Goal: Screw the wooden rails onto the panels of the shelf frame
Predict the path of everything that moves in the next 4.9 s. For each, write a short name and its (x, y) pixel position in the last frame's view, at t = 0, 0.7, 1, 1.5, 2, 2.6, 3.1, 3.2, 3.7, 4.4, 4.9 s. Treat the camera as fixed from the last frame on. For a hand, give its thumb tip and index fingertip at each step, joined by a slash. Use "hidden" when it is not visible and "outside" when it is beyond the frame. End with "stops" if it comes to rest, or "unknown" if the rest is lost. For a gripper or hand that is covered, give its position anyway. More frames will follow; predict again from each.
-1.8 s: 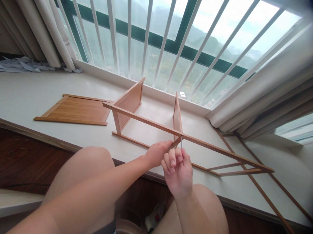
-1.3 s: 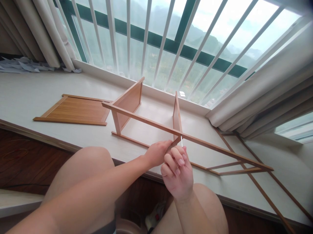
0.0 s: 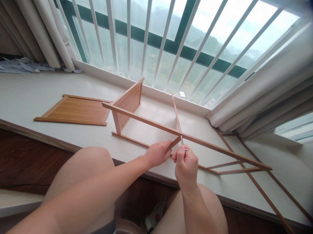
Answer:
right hand: (181, 147)/(176, 158) (182, 149)/(179, 161) (180, 148)/(179, 161) (180, 148)/(180, 160) (181, 149)/(182, 161) (182, 149)/(185, 158) (183, 149)/(185, 159) (183, 149)/(184, 160) (182, 149)/(184, 160) (182, 149)/(186, 155) (186, 146)/(190, 152)

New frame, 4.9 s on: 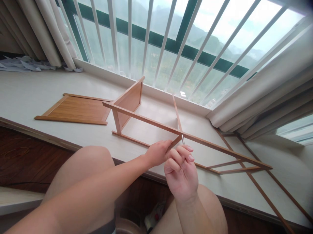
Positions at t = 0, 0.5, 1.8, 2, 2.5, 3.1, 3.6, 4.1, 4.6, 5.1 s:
left hand: (175, 152)/(170, 152) (173, 152)/(170, 151) (171, 150)/(171, 150) (172, 150)/(171, 150) (171, 150)/(170, 150) (171, 150)/(172, 148) (175, 154)/(179, 136) (176, 153)/(182, 135) stops
right hand: (187, 147)/(191, 153) (186, 146)/(188, 154) (182, 144)/(181, 157) (182, 145)/(180, 157) (181, 145)/(180, 158) (180, 150)/(187, 157) (175, 149)/(183, 138) (172, 148)/(181, 137) (171, 146)/(179, 136) (171, 142)/(176, 136)

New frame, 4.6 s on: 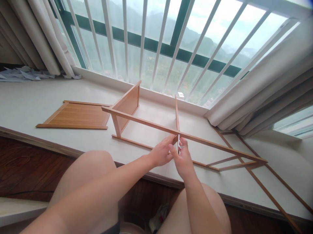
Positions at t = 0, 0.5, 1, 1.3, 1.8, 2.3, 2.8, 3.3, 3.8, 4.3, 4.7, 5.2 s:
partly assembled wooden shelf frame: (177, 133) (176, 133) (178, 134) (178, 134) (178, 136) (178, 136) (179, 136) (182, 135) stops
left hand: (176, 152)/(180, 135) (177, 153)/(180, 134) (179, 152)/(185, 136) (178, 152)/(183, 138) (177, 147)/(181, 134) (174, 148)/(179, 137) (172, 149)/(169, 151) (170, 149)/(174, 145) (167, 147)/(171, 146) stops
right hand: (171, 147)/(177, 136) (170, 143)/(175, 137) (174, 141)/(177, 136) (174, 141)/(177, 136) (175, 140)/(177, 132) (173, 145)/(178, 140) (175, 149)/(179, 149) (179, 149)/(174, 148) (181, 151)/(174, 147) (182, 151)/(176, 148) (183, 151)/(177, 149) (183, 151)/(179, 151)

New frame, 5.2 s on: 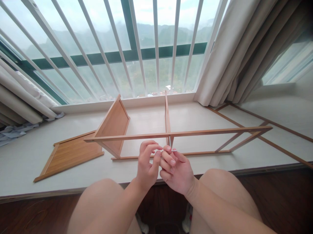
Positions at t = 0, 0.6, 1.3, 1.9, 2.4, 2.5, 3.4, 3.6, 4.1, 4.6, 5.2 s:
left hand: (158, 152)/(162, 150) (158, 153)/(162, 151) (160, 154)/(163, 152) (164, 152)/(164, 151) (166, 153)/(168, 147) (162, 152)/(165, 142) (163, 152)/(167, 153) (163, 152)/(167, 154) (159, 149)/(164, 151) (165, 155)/(169, 148) (165, 155)/(170, 148)
right hand: (174, 150)/(171, 152) (173, 150)/(171, 153) (167, 148)/(171, 152) (169, 147)/(170, 153) (170, 147)/(169, 156) (171, 147)/(169, 154) (172, 149)/(171, 159) (173, 149)/(170, 160) (170, 149)/(167, 158) (169, 152)/(167, 158) (169, 151)/(167, 159)

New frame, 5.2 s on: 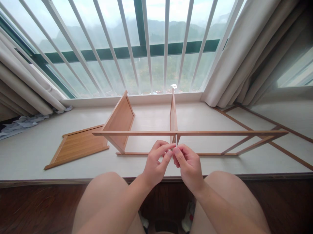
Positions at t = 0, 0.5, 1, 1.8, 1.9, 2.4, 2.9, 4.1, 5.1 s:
right hand: (176, 149)/(173, 157) (174, 150)/(173, 156) (175, 149)/(181, 158) (176, 146)/(173, 155) (176, 146)/(173, 155) (177, 146)/(175, 156) (174, 150)/(180, 156) (180, 149)/(178, 161) (179, 150)/(176, 153)

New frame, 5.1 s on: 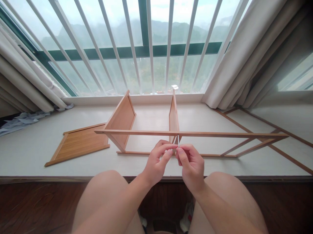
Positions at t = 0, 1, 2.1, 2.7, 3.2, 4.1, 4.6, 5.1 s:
left hand: (171, 151)/(178, 148) (172, 151)/(177, 144) (173, 153)/(175, 139) (175, 155)/(178, 142) (175, 155)/(178, 142) (173, 156)/(178, 142) (175, 158)/(180, 142) (175, 159)/(180, 142)
right hand: (180, 150)/(178, 152) (183, 150)/(181, 154) (182, 152)/(182, 154) (181, 151)/(181, 154) (180, 151)/(181, 154) (179, 152)/(175, 151) (177, 150)/(174, 158) (178, 148)/(173, 159)

